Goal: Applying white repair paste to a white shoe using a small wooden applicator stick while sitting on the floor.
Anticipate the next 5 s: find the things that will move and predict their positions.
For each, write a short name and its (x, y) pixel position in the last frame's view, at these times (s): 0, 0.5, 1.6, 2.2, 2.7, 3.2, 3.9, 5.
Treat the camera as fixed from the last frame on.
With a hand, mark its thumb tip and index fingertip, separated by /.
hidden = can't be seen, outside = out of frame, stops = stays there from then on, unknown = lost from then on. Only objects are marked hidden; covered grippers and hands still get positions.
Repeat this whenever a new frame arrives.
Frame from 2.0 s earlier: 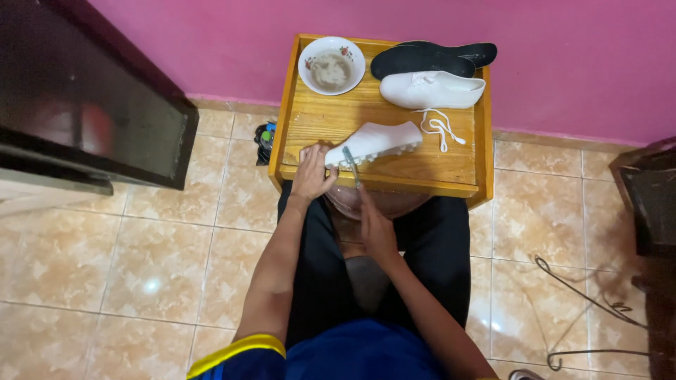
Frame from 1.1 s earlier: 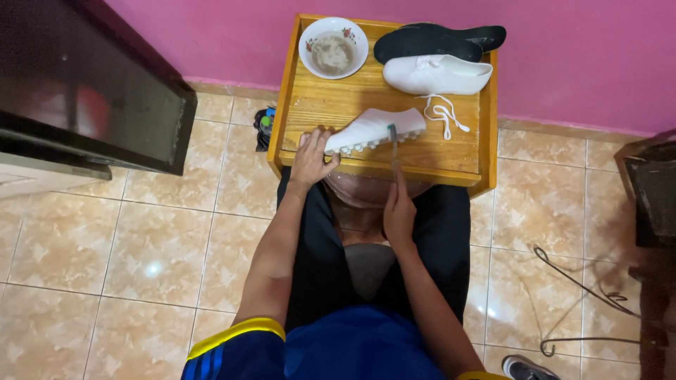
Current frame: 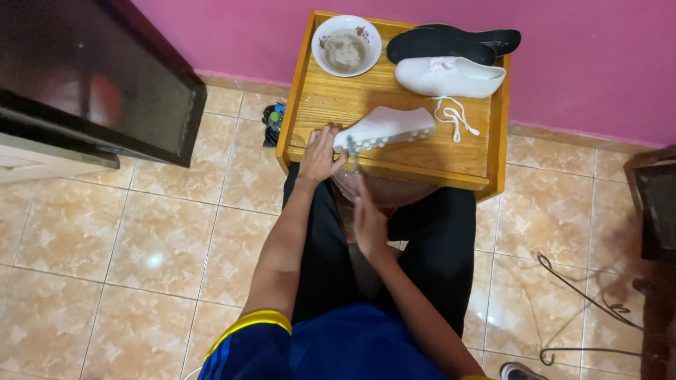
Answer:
teal-headed toothbrush: (356, 166) (370, 158) (347, 166) (355, 168) (359, 162) (345, 173) (349, 162) (409, 150)
right hand: (356, 199)/(359, 173) (370, 195)/(373, 171) (350, 202)/(351, 179) (360, 199)/(360, 174) (360, 196)/(362, 171) (345, 200)/(349, 175) (354, 201)/(355, 176) (405, 179)/(409, 160)

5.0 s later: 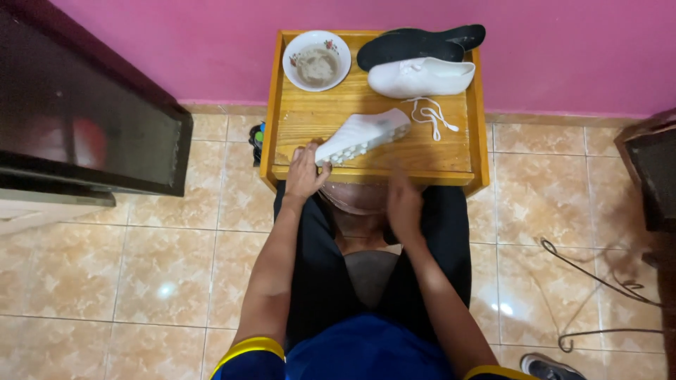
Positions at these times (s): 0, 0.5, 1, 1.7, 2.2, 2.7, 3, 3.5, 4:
teal-headed toothbrush: (393, 153) (416, 149) (399, 151) (370, 162) (356, 167) (364, 164) (367, 163) (336, 173) (356, 163)
right hand: (392, 182)/(394, 163) (410, 179)/(415, 157) (395, 185)/(398, 167) (373, 199)/(373, 172) (363, 202)/(361, 178) (370, 200)/(367, 175) (371, 197)/(370, 174) (345, 208)/(342, 184) (364, 200)/(362, 176)

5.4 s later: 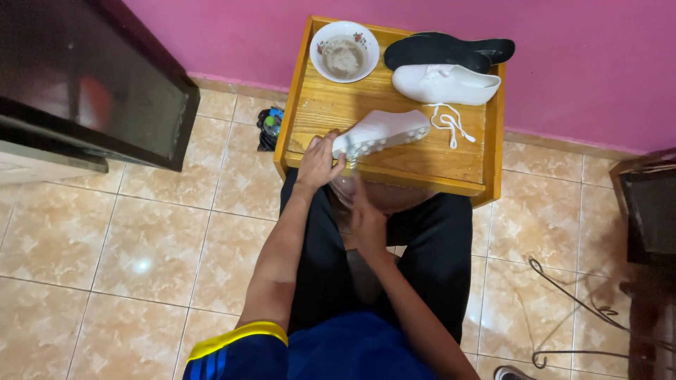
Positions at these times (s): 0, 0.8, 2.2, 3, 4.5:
teal-headed toothbrush: (354, 169) (351, 171) (366, 160) (373, 157) (410, 150)
right hand: (355, 201)/(356, 178) (357, 200)/(359, 176) (371, 196)/(369, 172) (380, 195)/(379, 172) (405, 182)/(412, 164)

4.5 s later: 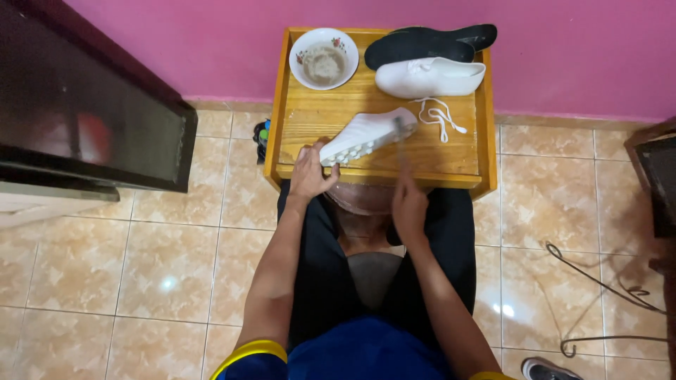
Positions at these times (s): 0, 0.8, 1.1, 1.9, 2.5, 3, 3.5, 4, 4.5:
teal-headed toothbrush: (401, 149) (358, 167) (377, 159) (351, 166) (374, 156) (346, 171) (397, 155) stops
right hand: (400, 181)/(405, 162) (362, 203)/(363, 178) (379, 195)/(380, 173) (353, 203)/(354, 178) (376, 190)/(377, 169) (354, 206)/(354, 183) (398, 184)/(399, 170) stops

